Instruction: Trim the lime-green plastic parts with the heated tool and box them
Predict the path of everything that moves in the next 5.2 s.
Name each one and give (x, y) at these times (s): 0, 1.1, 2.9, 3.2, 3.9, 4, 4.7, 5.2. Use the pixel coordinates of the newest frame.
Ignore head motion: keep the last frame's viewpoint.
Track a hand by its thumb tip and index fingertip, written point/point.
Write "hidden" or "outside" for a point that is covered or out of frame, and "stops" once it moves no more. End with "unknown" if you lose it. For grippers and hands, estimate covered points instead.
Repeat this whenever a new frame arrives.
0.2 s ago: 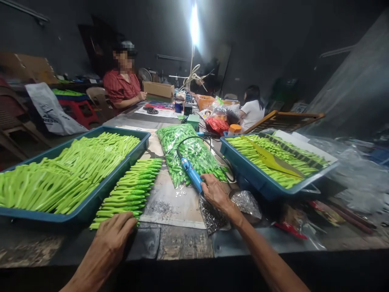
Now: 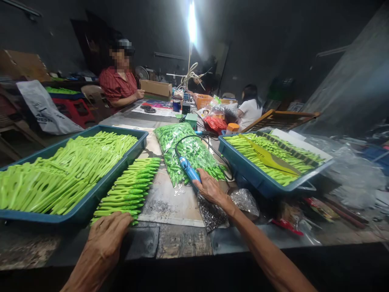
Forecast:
blue corded electric tool: (193, 174) (213, 162) hidden hidden hidden (257, 186) stops
lime-green plastic clip with darker tip: (114, 223) (154, 281) (185, 225) (188, 223) (187, 217) (186, 217) (182, 218) (186, 215)
left hand: (117, 231)/(131, 220) (163, 254)/(164, 246) (186, 207)/(188, 206) (190, 206)/(190, 209) (187, 204)/(188, 205) (185, 204)/(186, 205) (177, 209)/(184, 206) (185, 206)/(189, 208)
right hand: (196, 180)/(196, 172) (196, 170)/(201, 158) unknown

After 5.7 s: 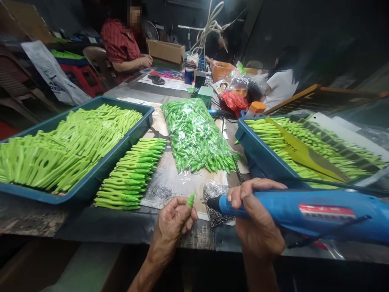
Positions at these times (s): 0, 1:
blue corded electric tool: (307, 213) (281, 205)
lime-green plastic clip with darker tip: (187, 211) (174, 240)
left hand: (193, 204)/(193, 206) (182, 216)/(182, 226)
right hand: (247, 195)/(261, 186) (226, 195)/(237, 188)

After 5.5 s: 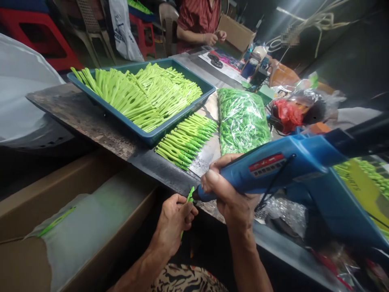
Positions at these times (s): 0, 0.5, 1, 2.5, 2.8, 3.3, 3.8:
left hand: (200, 200)/(190, 206) (200, 199)/(188, 207) (194, 199)/(191, 208) (190, 194)/(194, 199) (190, 195)/(191, 206) (193, 196)/(192, 204) (194, 198)/(194, 202)

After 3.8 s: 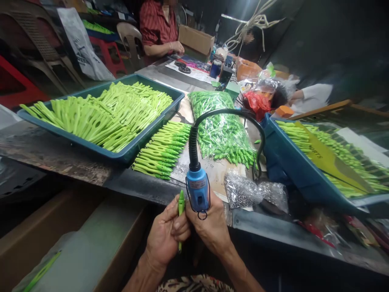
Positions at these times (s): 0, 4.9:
lime-green plastic clip with darker tip: (181, 219) (196, 178)
left hand: (181, 206)/(179, 210) (178, 151)/(190, 147)

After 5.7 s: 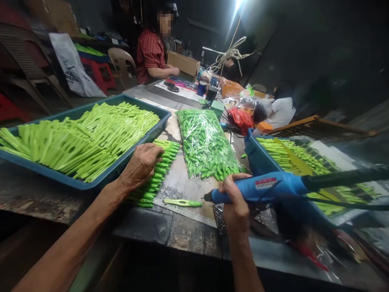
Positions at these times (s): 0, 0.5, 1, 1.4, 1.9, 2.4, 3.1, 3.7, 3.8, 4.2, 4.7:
blue corded electric tool: (258, 188) (236, 177) (251, 190) (271, 208) (283, 218) (298, 237) (291, 243) (278, 242) (277, 243) (265, 245) (237, 241)
lime-green plastic clip with darker tip: (159, 152) (174, 201) (183, 236) (184, 230) (183, 233) (174, 250) (166, 259) (162, 262) (162, 263) (159, 268) (146, 277)
left hand: (160, 157)/(163, 155) (181, 194)/(180, 194) (190, 210)/(188, 218) (189, 208)/(189, 212) (188, 210)/(188, 215) (173, 223)/(178, 228) (165, 229)/(170, 235) (166, 233)/(169, 241) (166, 234)/(169, 242) (166, 242)/(166, 246) (158, 250)/(159, 253)
right hand: (225, 178)/(233, 174) (212, 169)/(220, 168) unknown

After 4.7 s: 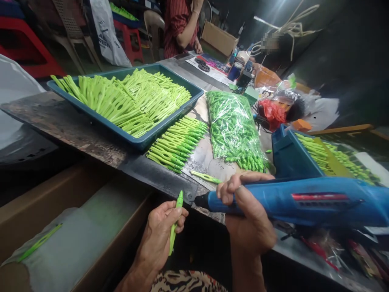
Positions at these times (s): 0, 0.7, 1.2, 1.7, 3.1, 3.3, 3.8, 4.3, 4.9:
blue corded electric tool: (301, 203) (266, 183) (275, 190) (287, 198) (321, 223) (317, 218) (307, 210) (302, 208) (302, 206)
lime-green plastic clip with darker tip: (175, 222) (177, 216) (179, 210) (178, 210) (185, 208) (187, 209) stops
left hand: (187, 206)/(184, 208) (188, 201)/(184, 210) (189, 201)/(185, 211) (186, 206)/(184, 210) (188, 210)/(191, 200) (188, 211)/(191, 201) (189, 211)/(192, 202) (189, 212)/(192, 201) (189, 211)/(193, 205)
right hand: (237, 187)/(248, 178) (214, 176)/(225, 171) unknown

